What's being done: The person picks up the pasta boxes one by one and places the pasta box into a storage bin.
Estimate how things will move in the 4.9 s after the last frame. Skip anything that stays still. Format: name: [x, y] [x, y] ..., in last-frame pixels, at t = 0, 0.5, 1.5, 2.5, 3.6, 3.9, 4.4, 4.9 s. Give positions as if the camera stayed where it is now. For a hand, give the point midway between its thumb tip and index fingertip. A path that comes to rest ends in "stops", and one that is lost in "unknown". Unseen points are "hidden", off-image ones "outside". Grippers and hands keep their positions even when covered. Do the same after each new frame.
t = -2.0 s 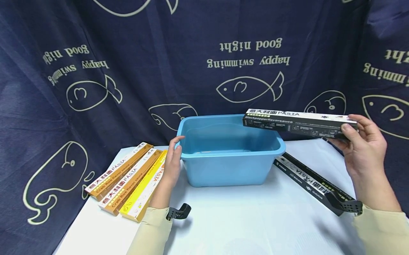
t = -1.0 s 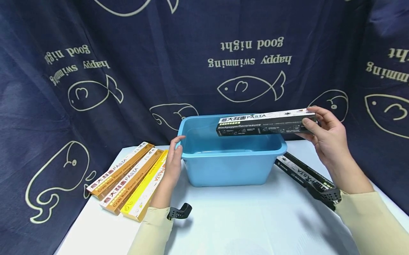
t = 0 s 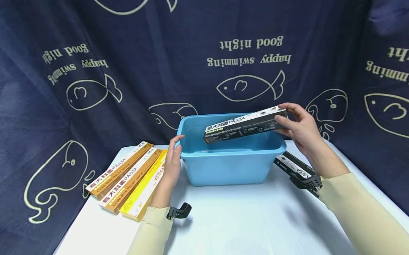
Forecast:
black and white pasta box: [246, 125] [236, 127] [220, 134] [217, 136] [220, 135] [221, 136] [224, 149] [224, 149]
right hand: [277, 112] [265, 111] [241, 115] [236, 115] [249, 118] [250, 119] [252, 115] [258, 112]

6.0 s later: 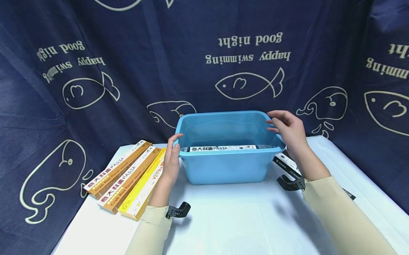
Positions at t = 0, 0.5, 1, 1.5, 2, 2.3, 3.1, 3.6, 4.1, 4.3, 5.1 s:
black and white pasta box: [298, 172] [298, 172] [298, 172] [298, 172] [298, 172] [298, 172] [298, 172] [298, 172] [298, 172] [307, 177] [308, 177]
right hand: [273, 115] [285, 119] [292, 130] [295, 143] [301, 154] [305, 159] [311, 166] [319, 173] [325, 179] [326, 183] [326, 187]

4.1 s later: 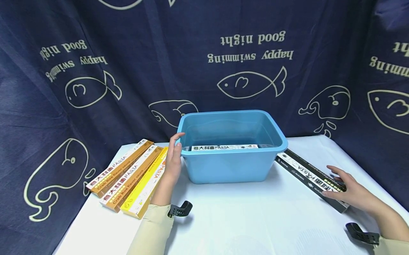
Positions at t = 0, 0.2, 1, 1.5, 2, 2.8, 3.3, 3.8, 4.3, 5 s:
black and white pasta box: [310, 176] [310, 176] [310, 176] [310, 175] [312, 173] [316, 169] [319, 167] [319, 165] [318, 164] [320, 159]
right hand: [327, 179] [328, 182] [328, 187] [331, 185] [334, 183] [340, 177] [344, 173] [345, 171] [348, 170] [354, 160]

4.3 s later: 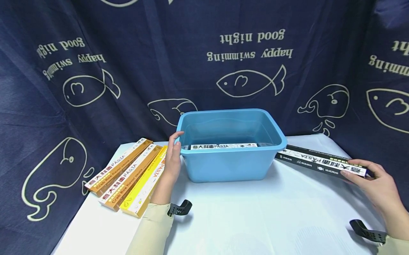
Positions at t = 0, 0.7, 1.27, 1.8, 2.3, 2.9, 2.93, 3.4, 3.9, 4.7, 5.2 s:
black and white pasta box: [318, 162] [320, 158] [324, 152] [326, 144] [325, 135] [324, 126] [323, 126] [323, 121] [313, 119] [284, 125] [270, 127]
right hand: [346, 169] [353, 158] [358, 152] [365, 146] [368, 139] [372, 130] [372, 130] [373, 125] [359, 121] [326, 121] [310, 121]

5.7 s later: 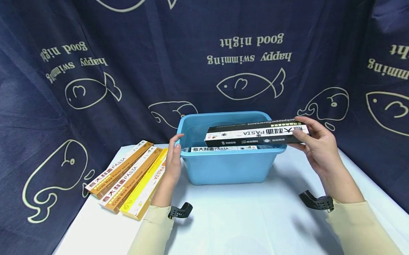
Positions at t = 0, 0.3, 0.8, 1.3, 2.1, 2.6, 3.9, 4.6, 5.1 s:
black and white pasta box: [256, 134] [249, 135] [240, 137] [234, 140] [235, 145] [234, 144] hidden hidden hidden
right hand: [296, 124] [287, 124] [274, 125] [265, 127] [257, 133] [255, 134] [262, 136] [274, 135] [277, 137]

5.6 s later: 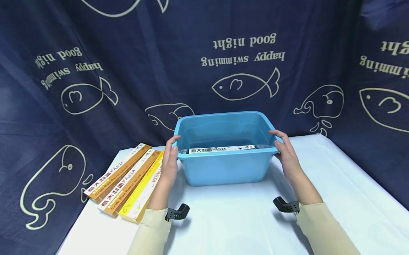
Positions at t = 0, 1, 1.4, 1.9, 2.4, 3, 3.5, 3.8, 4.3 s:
yellow and white pasta box: [146, 185] [146, 185] [146, 185] [146, 185] [146, 185] [157, 184] [157, 183] [156, 181] [155, 178]
left hand: [177, 142] [167, 148] [156, 163] [149, 182] [144, 197] [139, 207] [137, 205] [133, 200] [127, 190]

